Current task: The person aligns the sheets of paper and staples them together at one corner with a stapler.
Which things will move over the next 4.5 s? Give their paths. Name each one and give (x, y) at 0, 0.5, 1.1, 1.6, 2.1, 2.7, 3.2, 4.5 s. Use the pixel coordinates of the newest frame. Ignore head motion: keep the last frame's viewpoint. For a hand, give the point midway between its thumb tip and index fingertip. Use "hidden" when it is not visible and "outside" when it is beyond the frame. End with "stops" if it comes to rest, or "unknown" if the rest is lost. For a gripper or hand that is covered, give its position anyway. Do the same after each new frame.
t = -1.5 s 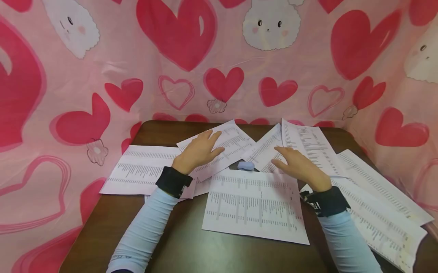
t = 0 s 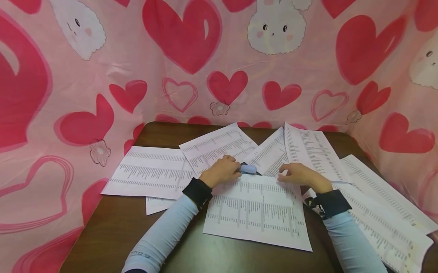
printed white paper sheet: (257, 209) (257, 210) (260, 209) (265, 205) (259, 204) (257, 192) (254, 173) (245, 155)
left hand: (239, 174) (238, 175) (238, 177) (248, 174) (262, 173) (251, 157) (237, 144) (212, 133)
right hand: (277, 179) (279, 180) (280, 178) (281, 170) (273, 164) (285, 151) (295, 143) (279, 139)

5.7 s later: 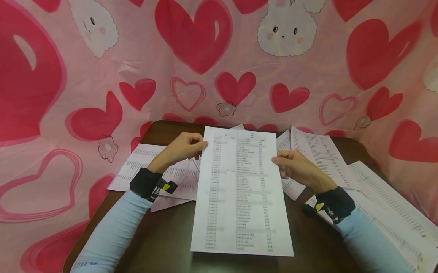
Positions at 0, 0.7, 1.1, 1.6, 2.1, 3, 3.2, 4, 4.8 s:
printed white paper sheet: (241, 188) (238, 214) (240, 221) (241, 230) stops
left hand: (202, 148) (199, 175) (202, 184) (207, 192) (209, 193) (208, 177) (208, 169) (209, 144) (206, 132)
right hand: (271, 162) (264, 185) (266, 194) (269, 206) (271, 208) (273, 193) (272, 184) (251, 171) (237, 168)

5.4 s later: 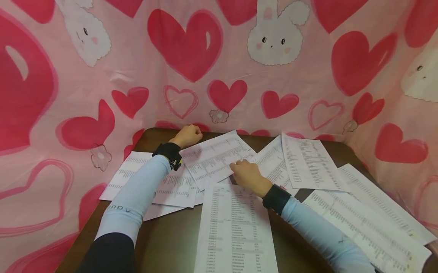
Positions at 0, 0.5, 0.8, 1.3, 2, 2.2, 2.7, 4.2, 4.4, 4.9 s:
printed white paper sheet: (217, 157) (218, 158) (219, 158) (218, 158) (218, 157) (217, 157) (219, 152) (226, 130) (229, 127) (234, 126)
left hand: (198, 136) (200, 137) (200, 139) (199, 143) (198, 143) (197, 142) (197, 133) (196, 118) (197, 118) (200, 122)
right hand: (230, 173) (229, 175) (230, 176) (229, 176) (227, 178) (227, 177) (231, 175) (243, 144) (248, 139) (258, 131)

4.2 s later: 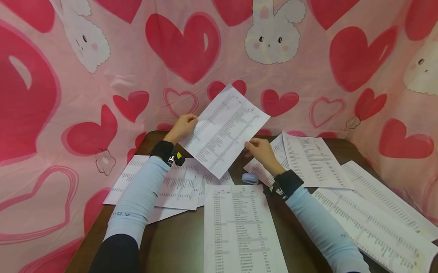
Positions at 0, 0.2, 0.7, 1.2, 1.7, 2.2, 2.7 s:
printed white paper sheet: (224, 130) (227, 127) (232, 125) (233, 125) (234, 131) (232, 134) (234, 138)
left hand: (195, 120) (196, 119) (199, 123) (203, 123) (201, 113) (198, 115) (198, 118)
right hand: (243, 144) (247, 139) (257, 130) (261, 125) (261, 130) (258, 128) (258, 121)

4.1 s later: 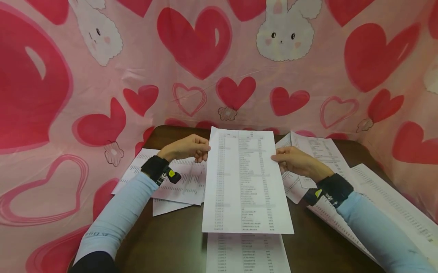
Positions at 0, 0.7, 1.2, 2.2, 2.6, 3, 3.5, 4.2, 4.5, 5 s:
printed white paper sheet: (244, 177) (245, 195) (244, 207) (244, 224) (245, 230) (245, 232) (247, 233) (247, 235) stops
left hand: (203, 152) (203, 170) (203, 180) (205, 196) (206, 200) (207, 204) (209, 205) (207, 203) (208, 202) (212, 187)
right hand: (269, 159) (268, 173) (266, 183) (266, 201) (267, 206) (268, 209) (269, 210) (272, 213) (276, 210) (264, 196)

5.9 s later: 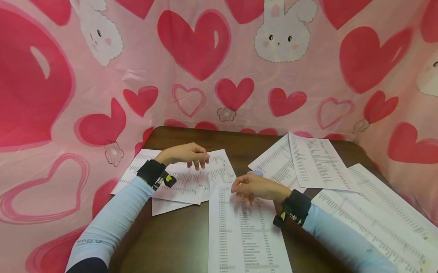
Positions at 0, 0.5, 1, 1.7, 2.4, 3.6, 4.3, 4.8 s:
left hand: (204, 162) (200, 154) (194, 151) (193, 153) (190, 157) (187, 151) (188, 148) (185, 145)
right hand: (231, 194) (221, 193) (213, 193) (205, 191) (203, 191) (206, 189) (209, 181) (205, 187)

